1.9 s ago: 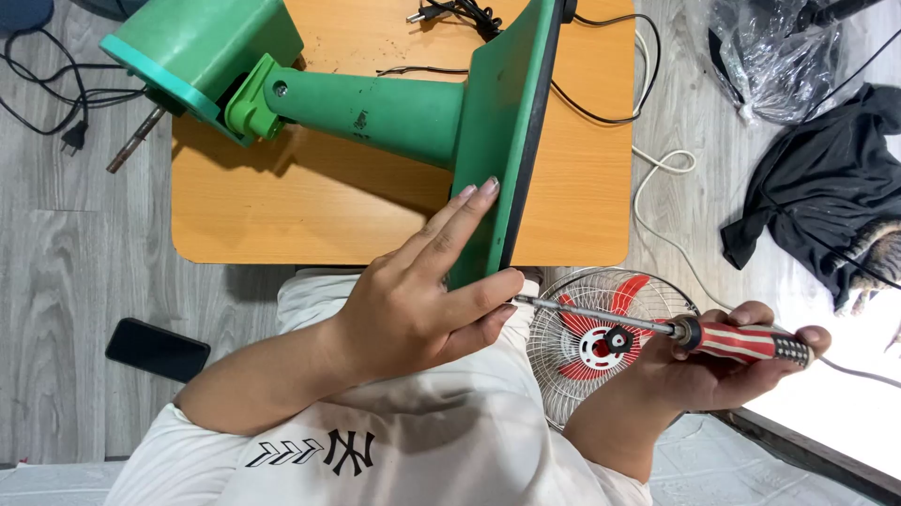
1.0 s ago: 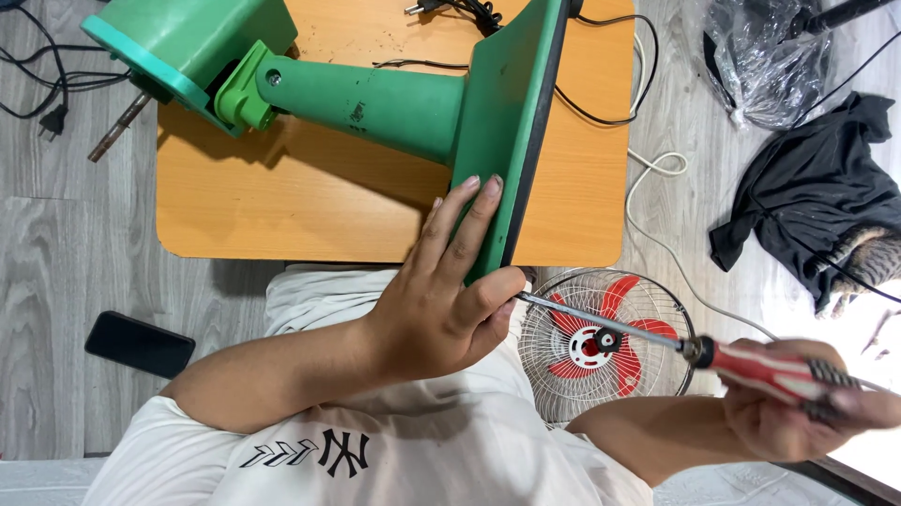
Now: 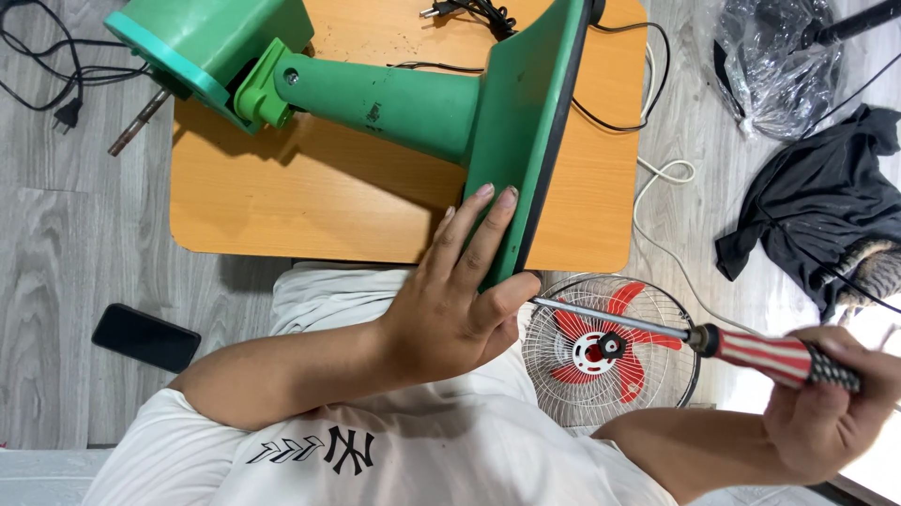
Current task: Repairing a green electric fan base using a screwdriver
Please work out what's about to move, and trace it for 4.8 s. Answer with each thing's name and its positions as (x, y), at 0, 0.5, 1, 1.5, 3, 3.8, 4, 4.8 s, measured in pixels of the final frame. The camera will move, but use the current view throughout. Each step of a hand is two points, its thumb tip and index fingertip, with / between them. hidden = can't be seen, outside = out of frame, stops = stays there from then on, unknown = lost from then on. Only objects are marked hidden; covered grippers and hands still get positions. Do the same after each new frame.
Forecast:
screwdriver with stars-and-stripes handle: (704, 339) (710, 357) (713, 363) (708, 347) (714, 367) (706, 339) (703, 337) (721, 355)
right hand: (828, 386)/(829, 351) (789, 366)/(874, 452) (788, 420)/(843, 443) (818, 377)/(867, 358) (792, 415)/(873, 421) (870, 369)/(888, 319) (801, 371)/(824, 341) (796, 392)/(829, 430)

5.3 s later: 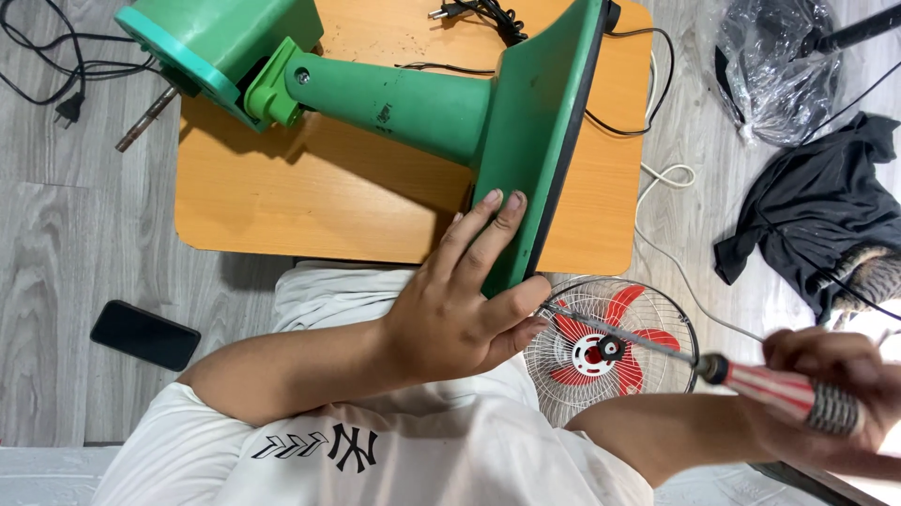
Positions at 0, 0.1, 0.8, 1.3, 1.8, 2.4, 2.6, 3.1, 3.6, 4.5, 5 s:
screwdriver with stars-and-stripes handle: (711, 368) (707, 352) (703, 335) (721, 351) (722, 374) (715, 358) (728, 349) (721, 338) (725, 361) (711, 340) (721, 373)
left hand: (551, 316)/(542, 281) (549, 314)/(543, 280) (539, 298)/(539, 279) (542, 291)/(537, 277) (538, 295)/(537, 280) (531, 290)/(534, 281) (531, 292)/(533, 283) (538, 294)/(536, 284) (539, 301)/(540, 281) stops
right hand: (899, 475)/(862, 363) (896, 433)/(824, 355) (857, 372)/(850, 318) (899, 489)/(863, 358) outside/(842, 468) (885, 412)/(843, 356) (861, 424)/(883, 380) outside (813, 421)/(891, 419) (884, 370)/(830, 317) (799, 410)/(871, 415)

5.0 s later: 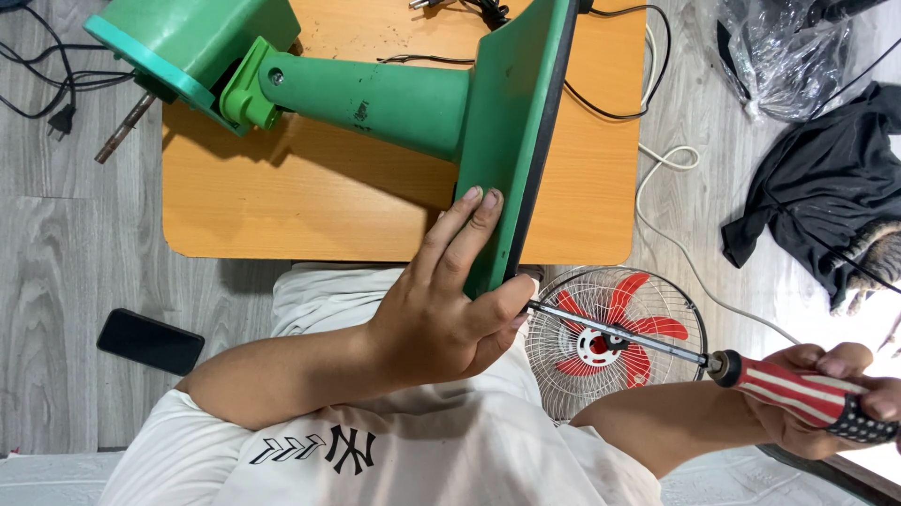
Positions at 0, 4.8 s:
left hand: (524, 301)/(527, 282) (548, 248)/(546, 254)

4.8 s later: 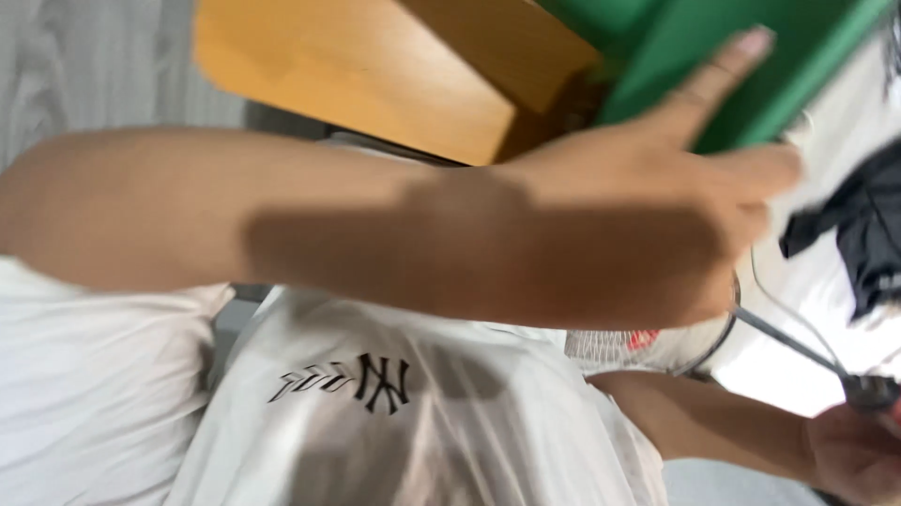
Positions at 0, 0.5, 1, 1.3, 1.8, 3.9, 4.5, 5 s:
screwdriver with stars-and-stripes handle: hidden (822, 429) (805, 405) (793, 445) (786, 439) (742, 435) (835, 490) (785, 396)
left hand: (685, 222)/(677, 228) (731, 216)/(686, 236) (737, 240)/(678, 262) (683, 248)/(665, 243) (679, 265)/(640, 282) (682, 290)/(652, 294) (691, 279)/(654, 303) (662, 280)/(662, 275)

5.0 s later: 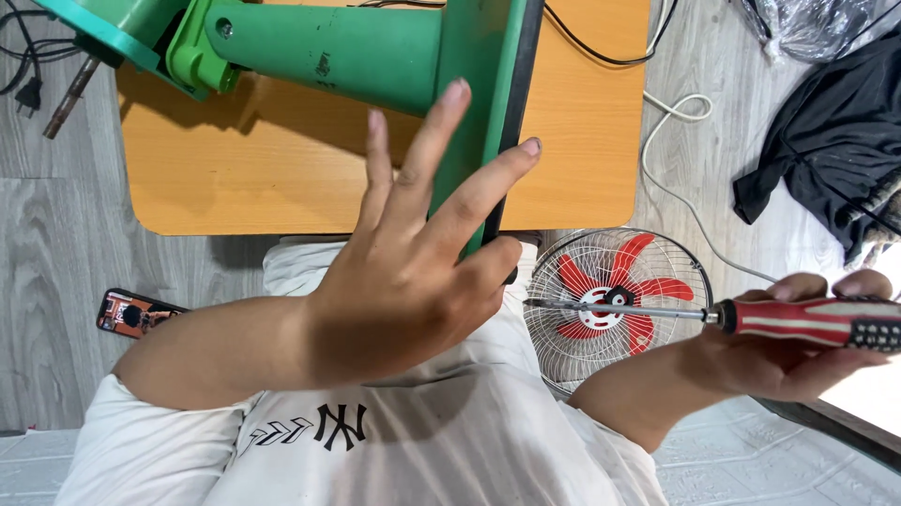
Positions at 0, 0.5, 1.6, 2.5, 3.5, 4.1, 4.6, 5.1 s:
screwdriver with stars-and-stripes handle: (721, 316) (734, 323) (695, 270) (693, 266) (731, 319) (723, 350) (735, 330) (730, 328)
left hand: (517, 257)/(500, 253) (503, 255)/(475, 271) (508, 267)/(494, 265) (512, 268)/(499, 261) (511, 272)/(502, 269) (515, 275)/(505, 267) (514, 280)/(504, 260) (511, 282)/(501, 265)
right hand: (880, 361)/(881, 299) (830, 323)/(899, 312) (813, 280)/(853, 240) (811, 276)/(839, 241) (878, 407)/(892, 301) (863, 472)/(873, 452) (860, 391)/(858, 337) (805, 336)/(853, 306)

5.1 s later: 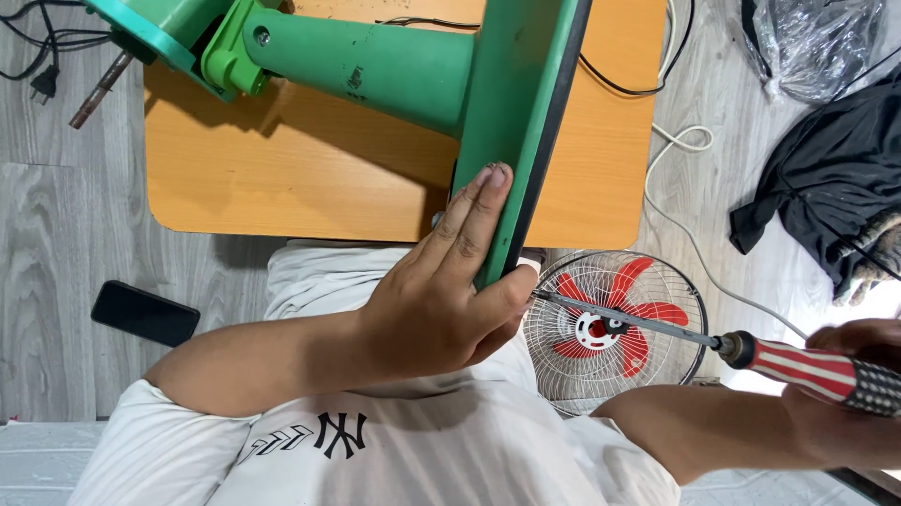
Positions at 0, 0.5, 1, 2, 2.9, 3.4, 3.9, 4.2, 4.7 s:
screwdriver with stars-and-stripes handle: (732, 347) (732, 335) (733, 345) (796, 366) (769, 297) (684, 193) (646, 180) (659, 185) (665, 187)
small screw with black rubber foot: hidden hidden hidden hidden (357, 240) (334, 149) (358, 167) (364, 164) hidden
left hand: (528, 292)/(520, 275) (530, 283)/(526, 267) (527, 297)/(527, 272) (529, 288)/(529, 294) (363, 271)/(358, 238) (344, 161)/(342, 142) (360, 175)/(365, 163) (368, 172)/(368, 159) (367, 177)/(381, 168)
right hand: (805, 359)/(853, 331) (882, 400)/(850, 346) (879, 414)/(877, 397) outside (880, 344)/(892, 321) (740, 224)/(727, 209) (694, 203)/(687, 195) (701, 201)/(693, 192) (702, 204)/(693, 190)

